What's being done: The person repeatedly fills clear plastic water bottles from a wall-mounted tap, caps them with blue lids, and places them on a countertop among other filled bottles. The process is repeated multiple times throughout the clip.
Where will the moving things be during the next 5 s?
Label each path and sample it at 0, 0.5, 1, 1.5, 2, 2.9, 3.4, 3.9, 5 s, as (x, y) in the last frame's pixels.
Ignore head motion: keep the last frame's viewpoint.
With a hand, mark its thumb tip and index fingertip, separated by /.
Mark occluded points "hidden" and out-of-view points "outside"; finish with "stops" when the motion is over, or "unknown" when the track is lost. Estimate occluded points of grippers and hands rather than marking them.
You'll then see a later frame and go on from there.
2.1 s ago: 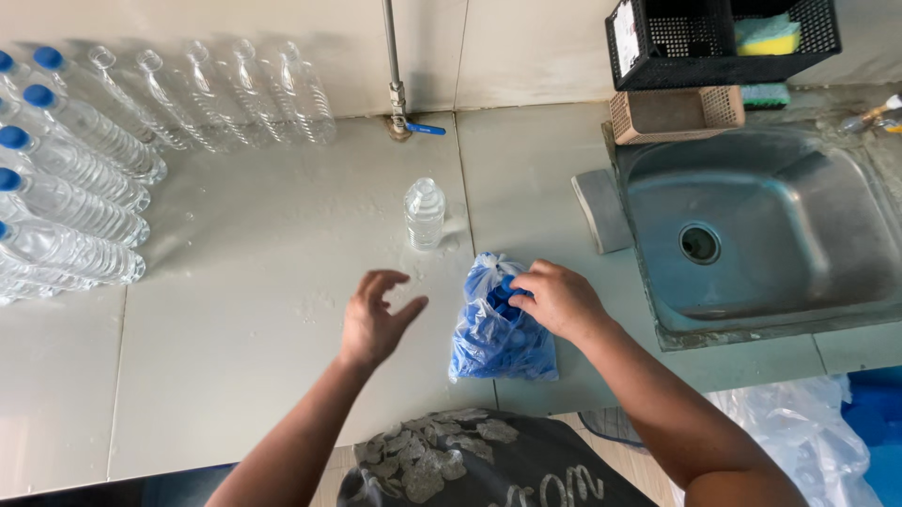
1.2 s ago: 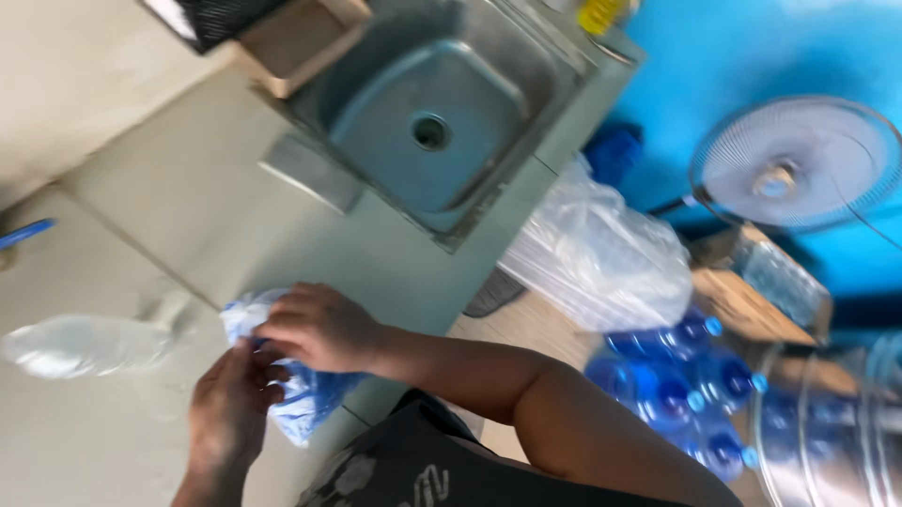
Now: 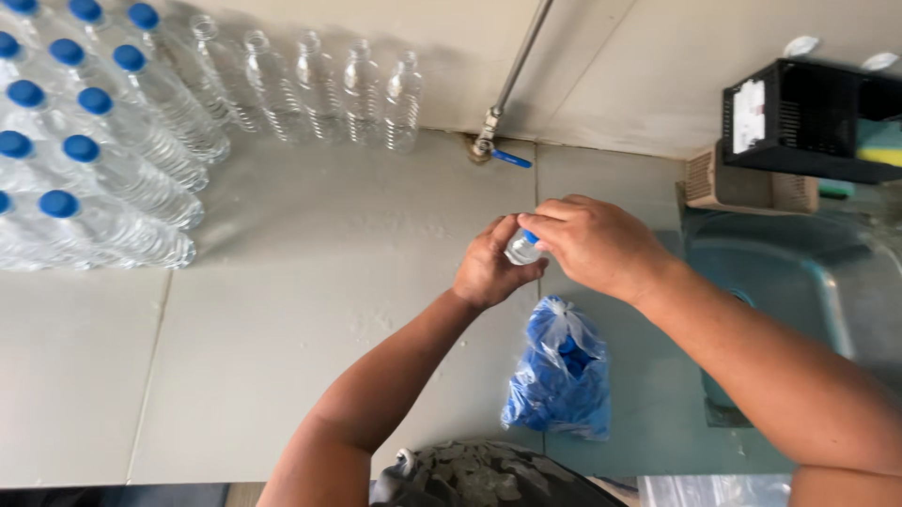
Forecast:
clear plastic bottle: (523, 249) (527, 247) (501, 397) (482, 328) (474, 276) (262, 181) (251, 156) stops
clear plastic bottle: (228, 77) (228, 77) (228, 77) (228, 77) (228, 77) (228, 77) (228, 77) outside (509, 240)
blue bottle cap: (531, 235) (541, 231) (575, 364) hidden hidden (244, 146) (220, 115) stops
left hand: (550, 265)/(532, 220) (545, 273)/(541, 223) (544, 408)/(548, 353) (511, 340)/(495, 271) (436, 269)/(422, 271) (293, 194)/(235, 162) (214, 32)/outside outside (547, 243)/(538, 217)
right hand: (536, 246)/(536, 233) (528, 230)/(559, 223) (540, 360)/(587, 325) (493, 289)/(531, 302) (536, 224)/(551, 256) (434, 237)/(457, 237) (548, 277)/(565, 301) (557, 274)/(584, 292) (515, 150)/(516, 160)

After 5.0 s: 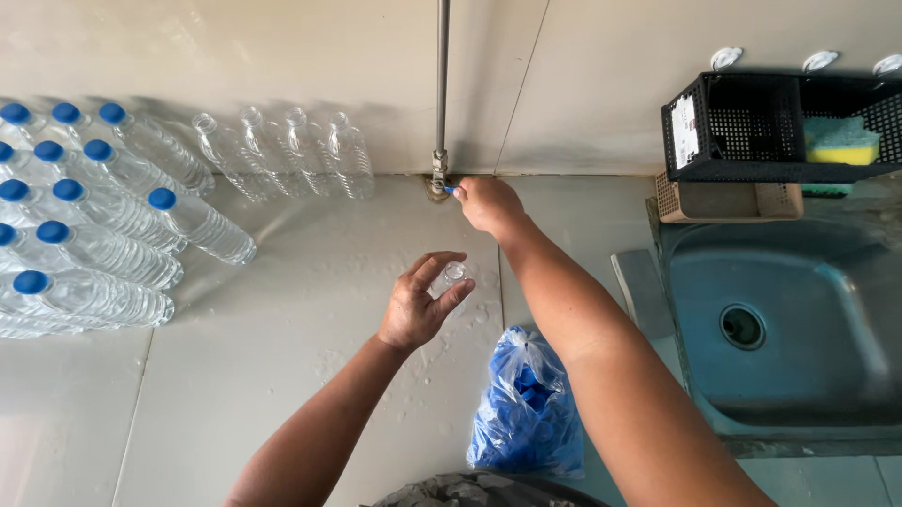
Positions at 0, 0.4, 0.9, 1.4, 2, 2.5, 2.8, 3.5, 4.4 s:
clear plastic bottle: (206, 228) (206, 228) (206, 228) (209, 226) (197, 163) (190, 157) stops
blue bottle cap: (162, 199) (162, 199) (162, 199) (174, 198) (176, 121) (156, 116) stops
left hand: (471, 283)/(463, 257) (476, 281)/(465, 255) (481, 300)/(454, 248) (245, 243)/(201, 243) (238, 189)/(225, 195) (457, 322)/(406, 242) (483, 310)/(461, 264) stops

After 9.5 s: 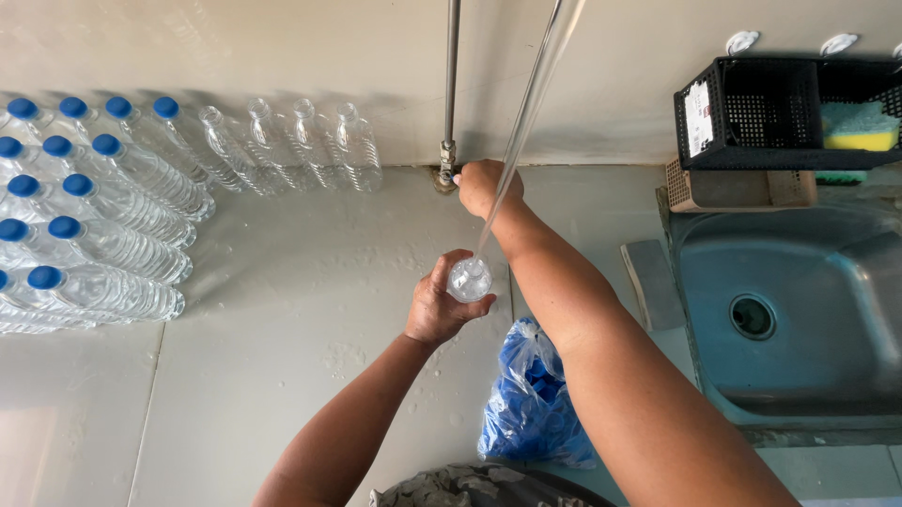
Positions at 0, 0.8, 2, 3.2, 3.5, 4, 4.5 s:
blue bottle cap: hidden hidden hidden (508, 372) (503, 346) hidden hidden
blue tap lever: (454, 177) (456, 179) (461, 182) (477, 204) (477, 204) (467, 190) (469, 184)
left hand: (493, 299)/(466, 255) (494, 300)/(467, 255) (495, 301)/(466, 255) (508, 382)/(497, 367) (500, 351)/(489, 349) (488, 309)/(473, 255) (491, 308)/(476, 254)
right hand: (461, 175)/(472, 188) (462, 179)/(470, 193) (463, 180)/(472, 195) (515, 382)/(504, 364) (492, 354)/(484, 332) (477, 185)/(478, 210) (485, 179)/(484, 204)

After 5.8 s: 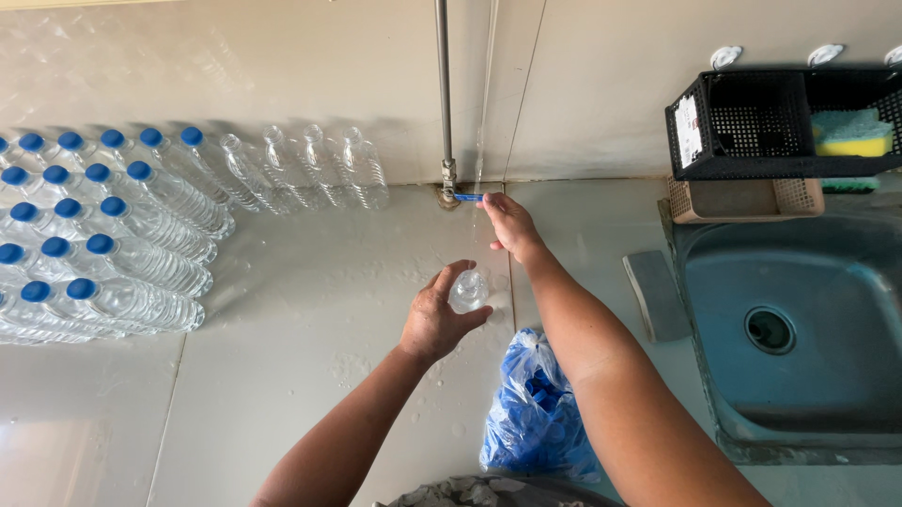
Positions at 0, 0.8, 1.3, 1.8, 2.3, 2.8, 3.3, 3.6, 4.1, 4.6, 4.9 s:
clear plastic bottle: (468, 292) (472, 289) (463, 291) (464, 292) (471, 289) (472, 291) (472, 295) (447, 309) (395, 399) (368, 408) (328, 385)
blue bottle cap: hidden hidden hidden hidden (500, 247) (462, 281) (462, 281) (441, 290) (406, 337) hidden hidden
left hand: (487, 314)/(472, 263) (487, 313)/(470, 261) (479, 315)/(462, 261) (483, 314)/(467, 264) (485, 313)/(473, 263) (490, 316)/(471, 265) (489, 317)/(475, 264) (465, 333)/(450, 272) (408, 432)/(391, 368) (376, 445)/(358, 400) (358, 384)/(320, 377)
right hand: (483, 192)/(478, 203) (480, 186)/(481, 212) (473, 190)/(473, 212) (482, 197)/(484, 222) (501, 255)/(486, 240) (470, 293)/(456, 271) (457, 290)/(488, 276) (441, 307)/(448, 274) (397, 349)/(427, 320) (362, 354)/(354, 357) (332, 330)/(339, 343)

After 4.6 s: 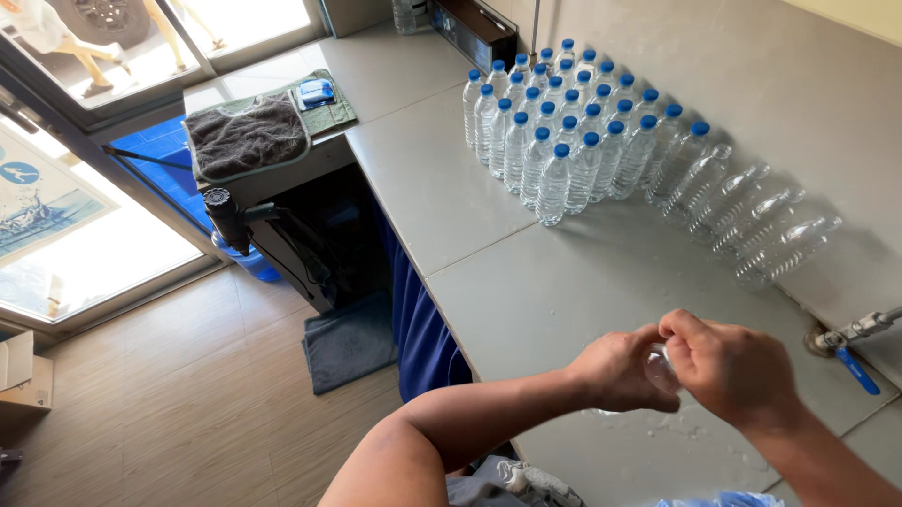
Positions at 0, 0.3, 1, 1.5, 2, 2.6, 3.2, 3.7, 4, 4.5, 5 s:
clear plastic bottle: (651, 373) (621, 333) (619, 323) (651, 188) (646, 180) stops
clear plastic bottle: (786, 252) (786, 252) (786, 252) (786, 252) (786, 252) (782, 256) (769, 395) (794, 399) stops
blue bottle cap: hidden hidden hidden (672, 163) (679, 142) stops
blue tap lever: (857, 372) (857, 372) (857, 372) (857, 372) (857, 372) (857, 372) (835, 355) (842, 349) stops
left hand: (663, 392)/(664, 360) (645, 355)/(625, 324) (646, 349)/(624, 308) (676, 193)/(663, 165) (680, 188)/(685, 143) (805, 248)/(795, 227) (791, 409)/(799, 380) (821, 415)/(824, 391) (820, 414)/(822, 388) (823, 422)/(826, 385) (800, 428)/(822, 388)
right hand: (686, 344)/(675, 339) (679, 310)/(664, 322) (635, 299)/(643, 292) (750, 436)/(781, 422) outside outside (843, 362)/(836, 371) (855, 356)/(845, 369) stops

